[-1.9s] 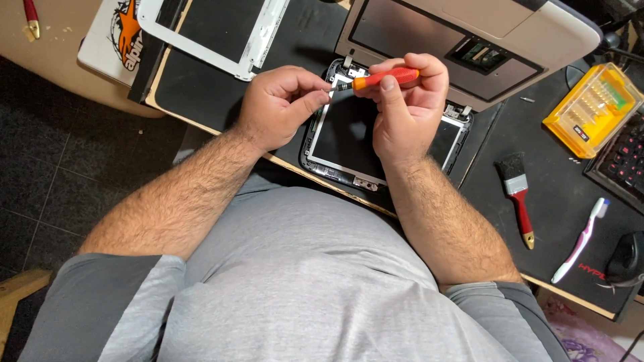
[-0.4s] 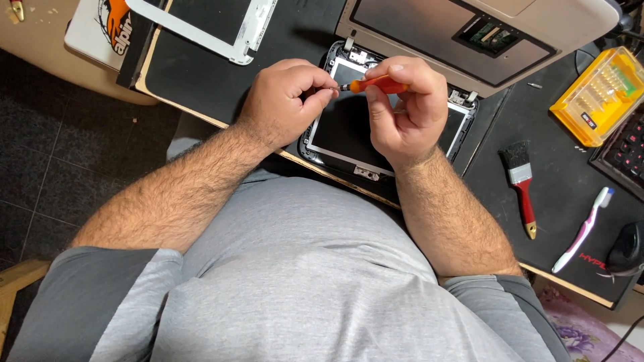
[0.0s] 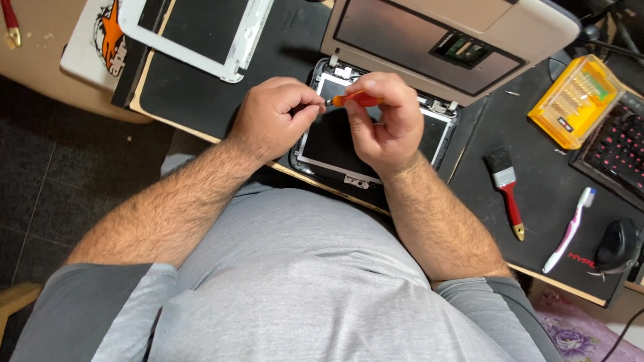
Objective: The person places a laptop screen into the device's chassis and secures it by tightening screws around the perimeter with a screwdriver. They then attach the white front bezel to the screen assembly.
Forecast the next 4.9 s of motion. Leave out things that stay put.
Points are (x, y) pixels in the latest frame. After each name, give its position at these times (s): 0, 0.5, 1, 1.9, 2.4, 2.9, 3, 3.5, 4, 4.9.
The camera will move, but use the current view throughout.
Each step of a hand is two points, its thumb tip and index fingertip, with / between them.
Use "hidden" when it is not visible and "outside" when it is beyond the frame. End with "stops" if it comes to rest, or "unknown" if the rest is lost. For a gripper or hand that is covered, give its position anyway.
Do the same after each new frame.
orange-handled screwdriver: (356, 100) (350, 100) (348, 56) (341, 59) (329, 64) (322, 60) (323, 63) hidden hidden (327, 60)
left hand: (320, 106)/(322, 104) (318, 108)/(322, 108) (318, 131)/(308, 102) (316, 128)/(316, 98) (316, 128)/(318, 98) (321, 110)/(303, 81) (326, 93)/(308, 63) (327, 78)/(329, 82) (320, 65)/(320, 80) (325, 90)/(323, 66)
right hand: (343, 102)/(363, 87) (343, 109)/(356, 74) (348, 56)/(349, 28) (343, 60)/(344, 33) (327, 60)/(329, 44) (316, 68)/(317, 42) (319, 60)/(320, 51) (317, 77)/(315, 66) (307, 62)/(319, 59) (316, 62)/(328, 56)

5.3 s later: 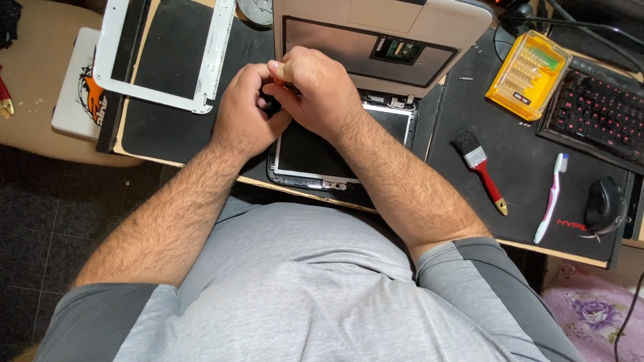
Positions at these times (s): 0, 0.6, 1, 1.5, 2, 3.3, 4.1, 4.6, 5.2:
orange-handled screwdriver: (278, 78) hidden hidden hidden (352, 95) (520, 186) stops
white screen bezel: (167, 40) (167, 40) (167, 40) (167, 40) (167, 40) (139, 5) (354, 146) (350, 140) (346, 138)
left hand: (285, 107)/(279, 81) (290, 100)/(270, 74) (284, 105)/(263, 66) (284, 109)/(267, 70) (289, 120)/(272, 79) (87, 96)/(73, 87) (294, 124)/(288, 84) (291, 121)/(277, 74) (284, 190)/(279, 120)
right hand: (271, 76)/(287, 78) (276, 86)/(278, 91) (259, 93)/(258, 89) (259, 87)/(271, 80) (335, 108)/(339, 97) (519, 190)/(528, 195) (414, 180)/(429, 151) (404, 178)/(420, 148) (392, 192)/(411, 151)

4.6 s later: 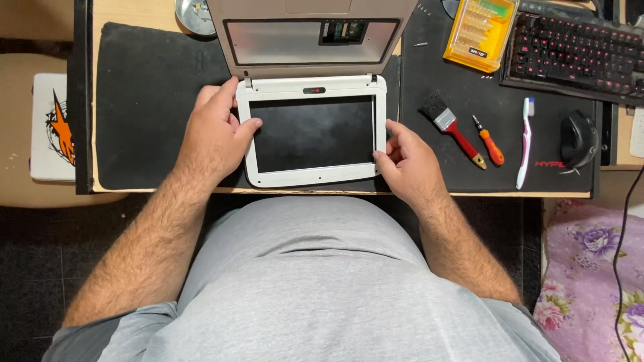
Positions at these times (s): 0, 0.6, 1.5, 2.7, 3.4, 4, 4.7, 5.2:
white screen bezel: (312, 132) (309, 131) (310, 128) (308, 128) (310, 122) (312, 119) (312, 103) (315, 99)
small white laptop: (311, 76) (311, 76) (311, 76) (311, 76) (309, 77) (310, 82) (310, 71) (312, 64)
left hand: (256, 124)/(231, 81) (264, 192)/(243, 126) (274, 183)/(247, 120) (264, 198)/(249, 125) (254, 167)/(250, 154) (246, 156)/(241, 149) (248, 131)/(227, 128) (254, 127)/(234, 120)
right hand: (378, 155)/(388, 123) (369, 171)/(380, 128) (361, 172)/(372, 162) (300, 185)/(316, 172) (369, 158)/(368, 161) (385, 159)/(396, 152) (383, 141)/(403, 138) (386, 131)/(405, 131)

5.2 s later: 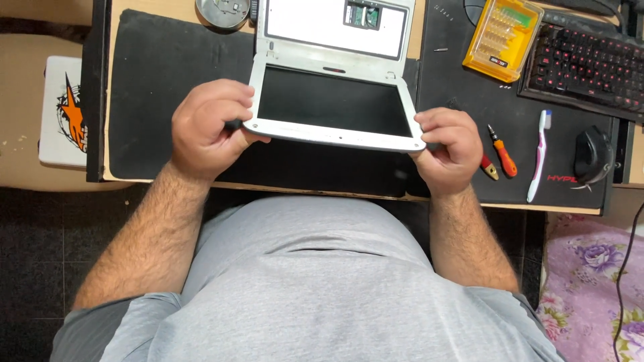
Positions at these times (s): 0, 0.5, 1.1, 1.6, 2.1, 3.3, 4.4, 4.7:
white screen bezel: (333, 101) (330, 111) (324, 125) stops
left hand: (272, 126)/(251, 118) (271, 117)/(260, 122) (251, 93)/(246, 70) (263, 85)/(274, 67) (264, 83)/(274, 69) (260, 83)/(274, 66) (261, 83)/(274, 67) (258, 105)/(259, 62)
right hand: (403, 137)/(422, 138) (400, 126)/(407, 135) (390, 135)/(382, 125) (327, 134)/(329, 91) (273, 127)/(267, 81) (381, 117)/(385, 95) (386, 169)/(382, 159) (377, 162)/(384, 162)

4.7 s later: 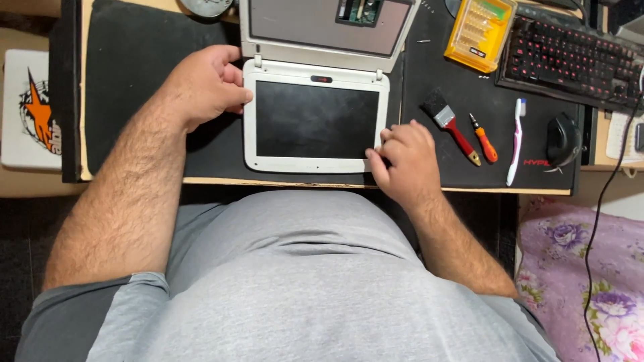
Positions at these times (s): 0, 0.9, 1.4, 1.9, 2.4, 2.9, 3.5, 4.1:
left hand: (250, 98)/(249, 54) (256, 65)/(248, 87) (249, 84)/(254, 91) (248, 81)/(249, 91) (247, 66)/(252, 84) (251, 62)/(251, 81) (253, 115)/(245, 82) (259, 115)/(247, 66)
right hand: (371, 154)/(377, 153) (359, 126)/(373, 134) (336, 129)/(342, 84) (286, 121)/(286, 73) (264, 123)/(264, 73) (269, 120)/(264, 75) (331, 127)/(358, 81) (355, 129)/(383, 82)

